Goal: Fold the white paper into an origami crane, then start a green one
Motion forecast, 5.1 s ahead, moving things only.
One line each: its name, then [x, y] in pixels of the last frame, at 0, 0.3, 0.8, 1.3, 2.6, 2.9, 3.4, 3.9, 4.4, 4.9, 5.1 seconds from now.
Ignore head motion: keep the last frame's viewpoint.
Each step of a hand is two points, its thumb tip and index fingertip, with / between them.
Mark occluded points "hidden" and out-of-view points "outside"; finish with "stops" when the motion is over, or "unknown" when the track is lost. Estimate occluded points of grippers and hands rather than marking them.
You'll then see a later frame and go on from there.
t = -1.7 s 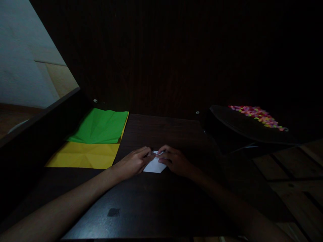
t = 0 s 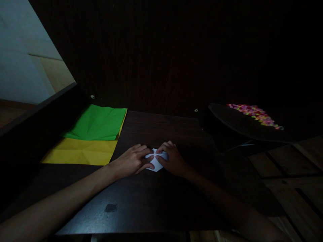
left hand: [153, 167]/[154, 158] [153, 168]/[154, 159] [153, 168]/[155, 160] [154, 166]/[155, 160] [155, 166]/[154, 161] [157, 167]/[157, 164] stops
right hand: [158, 156]/[158, 156] [158, 156]/[158, 156] [157, 156]/[158, 156] [156, 156]/[154, 155] [159, 164]/[155, 155] [161, 156]/[152, 153] [161, 151]/[154, 153] [159, 153]/[157, 150] [158, 156]/[157, 151] [161, 156]/[155, 159] [161, 158]/[156, 160]

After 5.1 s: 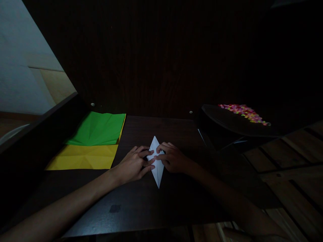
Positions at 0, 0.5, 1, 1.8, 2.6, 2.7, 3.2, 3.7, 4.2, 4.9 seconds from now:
left hand: [153, 168]/[156, 163] [153, 169]/[156, 151] [153, 168]/[156, 152] [152, 164]/[156, 153] [154, 165]/[156, 153] [153, 165]/[157, 156] [154, 166]/[157, 158] [154, 166]/[157, 159] [155, 166]/[157, 157] [151, 161]/[157, 160]
right hand: [160, 159]/[155, 161] [160, 160]/[155, 161] [160, 160]/[154, 162] [161, 159]/[155, 162] [161, 159]/[157, 160] [162, 160]/[157, 161] [161, 155]/[162, 153] [159, 154]/[162, 151] [164, 154]/[158, 156] [159, 166]/[156, 164]

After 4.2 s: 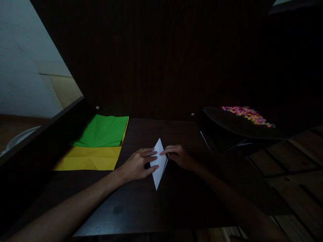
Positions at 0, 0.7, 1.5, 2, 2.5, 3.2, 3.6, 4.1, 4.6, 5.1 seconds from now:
left hand: [157, 167]/[160, 159] [154, 163]/[159, 162] [157, 162]/[159, 163] [158, 164]/[160, 161] [158, 161]/[158, 162] [157, 160]/[157, 158] [156, 161]/[157, 157] [154, 162]/[159, 157] [153, 166]/[161, 162] [157, 166]/[162, 163]
right hand: [167, 156]/[161, 158] [162, 167]/[159, 166] [159, 160]/[162, 161] [160, 163]/[162, 162] [160, 159]/[161, 161] [160, 159]/[161, 160] [159, 159]/[161, 159] [162, 156]/[162, 154] [163, 156]/[161, 147] [163, 156]/[161, 149]

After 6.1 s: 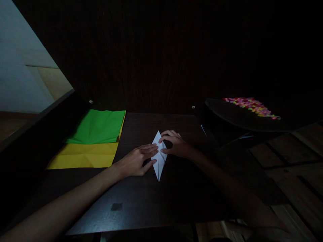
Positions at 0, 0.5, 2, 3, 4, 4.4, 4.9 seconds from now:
right hand: [162, 151]/[159, 144] [163, 150]/[159, 144] [162, 151]/[160, 134] [161, 151]/[161, 134] [161, 141]/[164, 131] [165, 137]/[166, 139] [163, 146]/[162, 146]

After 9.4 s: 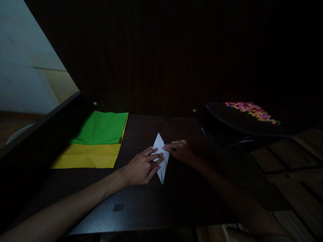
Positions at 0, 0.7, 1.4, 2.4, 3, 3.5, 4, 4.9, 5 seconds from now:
left hand: [159, 168]/[167, 159] [160, 169]/[167, 159] [160, 168]/[166, 158] [160, 169]/[167, 157] [160, 169]/[165, 152] [160, 168]/[163, 155] [160, 169]/[165, 157] [159, 177]/[164, 155] [159, 175]/[164, 155]
right hand: [164, 148]/[163, 148] [164, 148]/[162, 149] [165, 154]/[163, 148] [164, 155]/[163, 143] [164, 153]/[163, 146] [163, 155]/[162, 146] [163, 160]/[162, 146] [164, 162]/[162, 145] [164, 164]/[162, 145]

